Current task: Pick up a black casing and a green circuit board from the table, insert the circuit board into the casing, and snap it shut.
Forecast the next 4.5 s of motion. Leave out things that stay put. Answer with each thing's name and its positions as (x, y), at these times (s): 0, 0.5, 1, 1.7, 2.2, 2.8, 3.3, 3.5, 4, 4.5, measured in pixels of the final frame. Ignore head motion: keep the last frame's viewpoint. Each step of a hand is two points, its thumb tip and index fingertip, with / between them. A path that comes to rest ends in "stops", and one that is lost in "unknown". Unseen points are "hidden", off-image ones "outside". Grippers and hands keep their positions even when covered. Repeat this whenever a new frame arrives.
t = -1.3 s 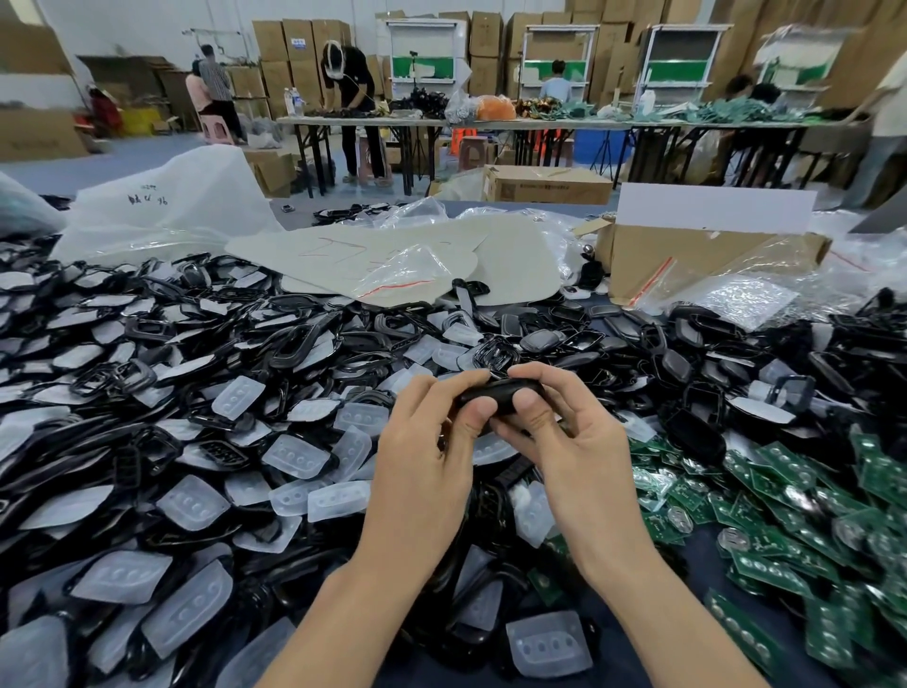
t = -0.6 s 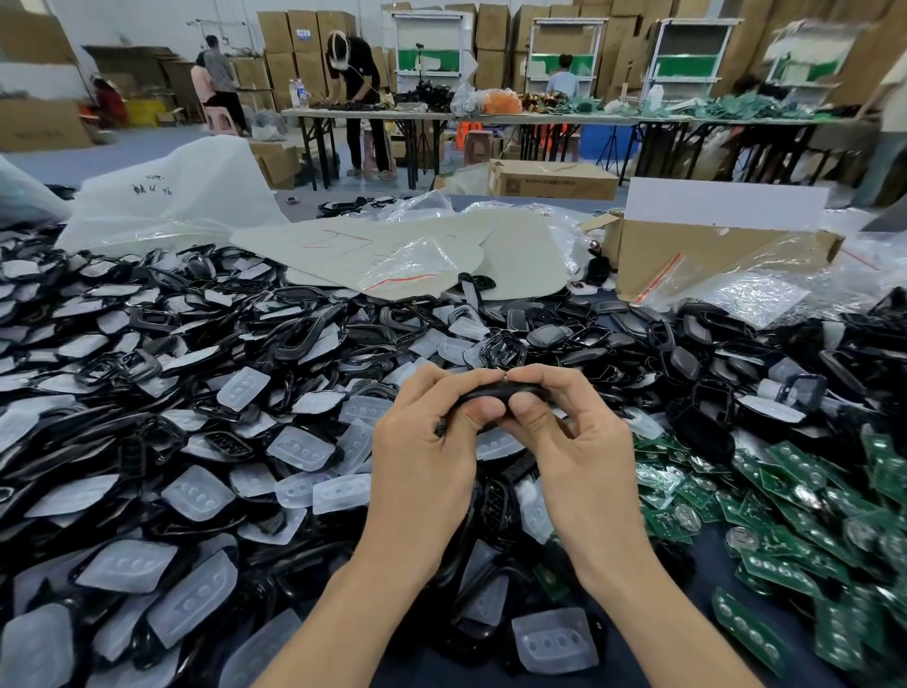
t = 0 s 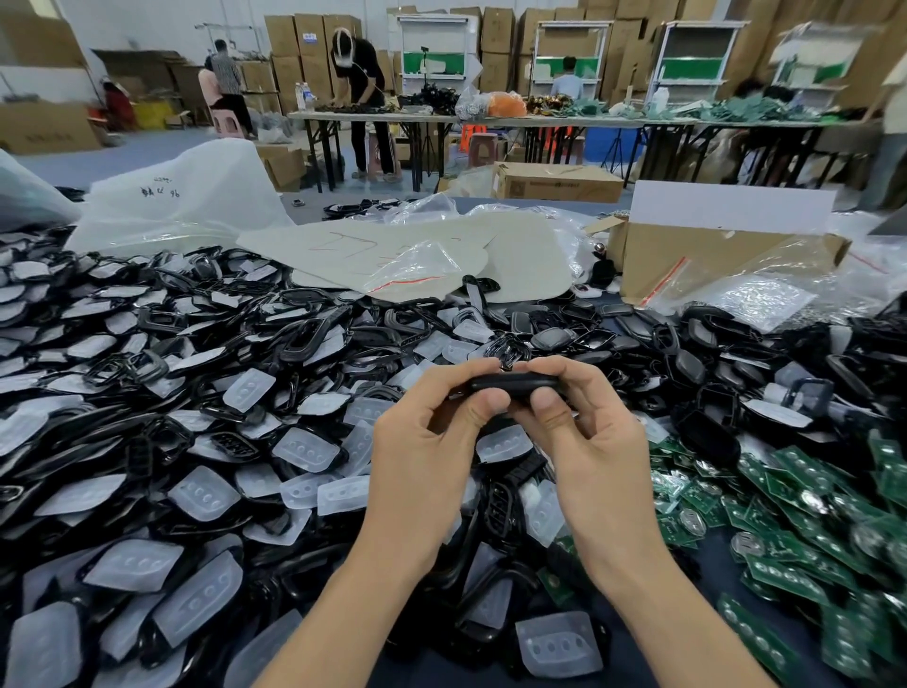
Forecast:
black key fob casing: (507, 384) (504, 387) (487, 391) (500, 398) (505, 397) (503, 395) (497, 395) (499, 388) (510, 388) (515, 389)
left hand: (499, 390)/(501, 362) (490, 393)/(502, 370) (459, 365)/(468, 379) (479, 400)/(505, 379) (502, 406)/(502, 381) (494, 398)/(501, 376) (467, 405)/(491, 385) (488, 396)/(506, 373) (496, 396)/(499, 375) (497, 398)/(497, 395)
right hand: (533, 386)/(527, 369) (527, 392)/(521, 374) (514, 394)/(510, 351) (541, 377)/(487, 376) (544, 386)/(497, 368) (544, 386)/(497, 368) (528, 388)/(489, 366) (532, 385)/(496, 359) (516, 395)/(507, 364) (527, 407)/(519, 374)

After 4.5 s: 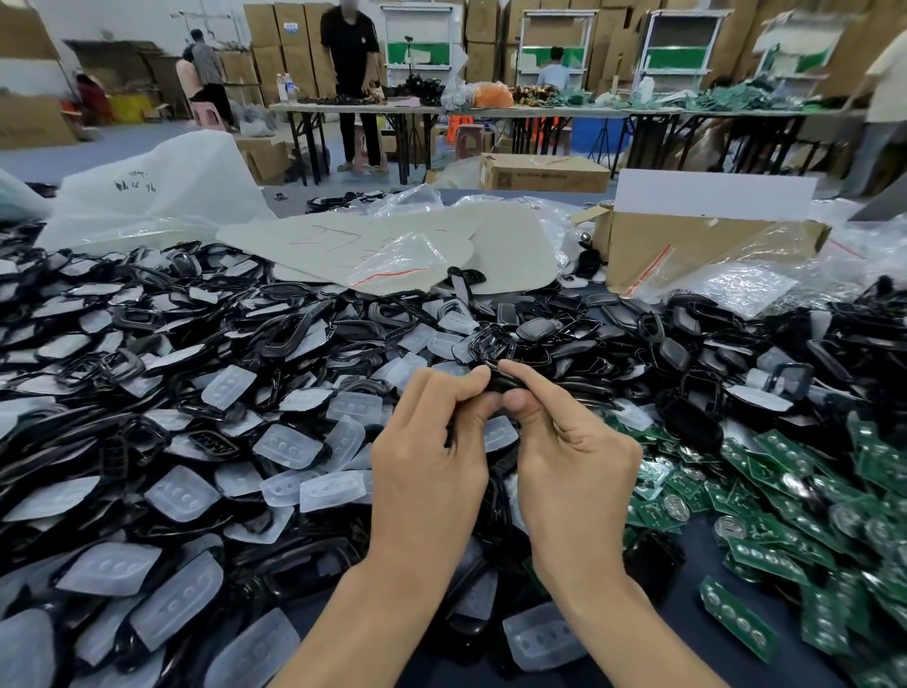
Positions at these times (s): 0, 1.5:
left hand: (479, 390)/(479, 387) (486, 382)/(489, 371)
right hand: (510, 398)/(500, 365) (483, 403)/(498, 343)

